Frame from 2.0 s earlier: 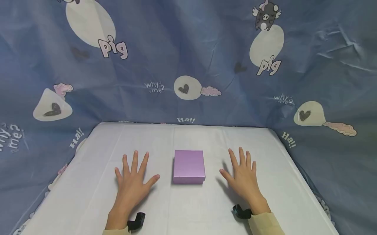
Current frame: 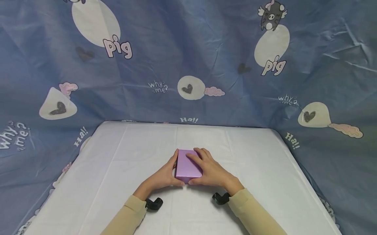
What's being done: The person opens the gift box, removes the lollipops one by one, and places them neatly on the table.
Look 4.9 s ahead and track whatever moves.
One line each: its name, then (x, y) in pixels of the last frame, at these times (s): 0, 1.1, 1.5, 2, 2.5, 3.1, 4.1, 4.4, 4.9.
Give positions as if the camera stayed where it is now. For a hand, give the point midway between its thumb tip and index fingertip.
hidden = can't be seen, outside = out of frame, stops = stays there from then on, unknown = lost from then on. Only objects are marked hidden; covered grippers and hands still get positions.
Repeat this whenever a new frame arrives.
purple gift box lid: (191, 164) (190, 164) (192, 162) (190, 159) (190, 160) (186, 159) (161, 162) (152, 164) (139, 159)
left hand: (177, 166) (177, 167) (178, 167) (176, 165) (171, 160) (168, 157) (146, 161) (134, 161) (121, 157)
right hand: (184, 169) (184, 169) (185, 166) (185, 163) (183, 164) (179, 164) (158, 167) (152, 169) (151, 159)

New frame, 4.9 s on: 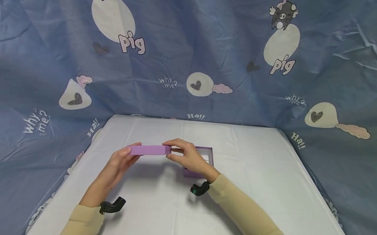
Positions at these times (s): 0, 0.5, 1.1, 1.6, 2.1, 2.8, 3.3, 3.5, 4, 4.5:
purple gift box lid: (150, 150) (146, 142) (146, 141) (146, 148) (146, 156) (148, 157) stops
left hand: (133, 148) (124, 139) (125, 143) (128, 147) (126, 158) (130, 159) (130, 156) (128, 152) (139, 141) (158, 134)
right hand: (161, 151) (159, 147) (157, 143) (155, 148) (154, 155) (157, 155) (156, 155) (154, 155) (156, 148) (172, 139)

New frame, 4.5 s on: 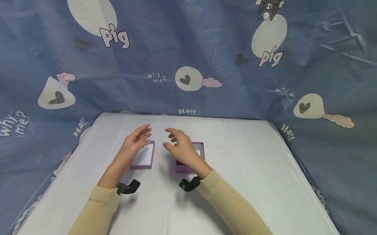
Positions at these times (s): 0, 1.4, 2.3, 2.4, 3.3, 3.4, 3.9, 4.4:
left hand: (146, 132) (175, 147) (175, 150) stops
right hand: (160, 136) (180, 147) (180, 150) (180, 150) (179, 152) stops

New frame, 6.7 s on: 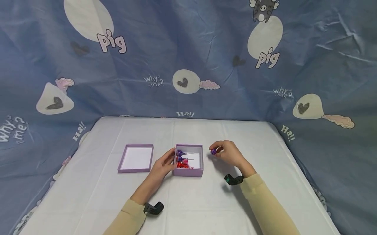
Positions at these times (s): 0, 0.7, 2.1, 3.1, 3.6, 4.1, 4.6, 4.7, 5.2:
right hand: (209, 152) (212, 153) (213, 148) (203, 146) (191, 148) (181, 153) (178, 157) stops

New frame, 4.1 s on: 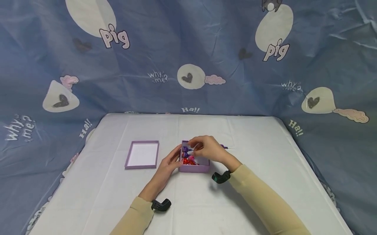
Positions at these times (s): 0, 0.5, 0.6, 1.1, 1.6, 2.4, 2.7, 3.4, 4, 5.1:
pink lollipop: (192, 159) (192, 159) (192, 159) (192, 159) (190, 158) (190, 158) (190, 156) (190, 152) (191, 148) (211, 144)
right hand: (186, 150) (184, 154) (184, 155) (183, 156) (183, 155) (183, 155) (183, 155) (185, 153) (186, 150) (206, 145)

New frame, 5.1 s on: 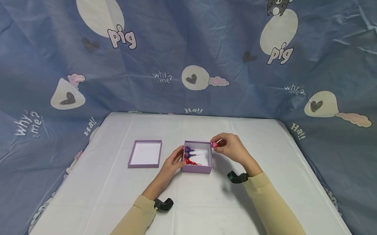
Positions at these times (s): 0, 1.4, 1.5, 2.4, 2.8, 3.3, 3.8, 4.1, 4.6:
pink lollipop: (214, 145) (225, 154) (225, 155) (225, 156) (224, 155) (225, 155) (225, 155) (225, 155) hidden
right hand: (209, 146) (219, 155) (219, 157) (220, 156) (220, 155) (222, 151) (220, 150) (215, 146) (199, 149)

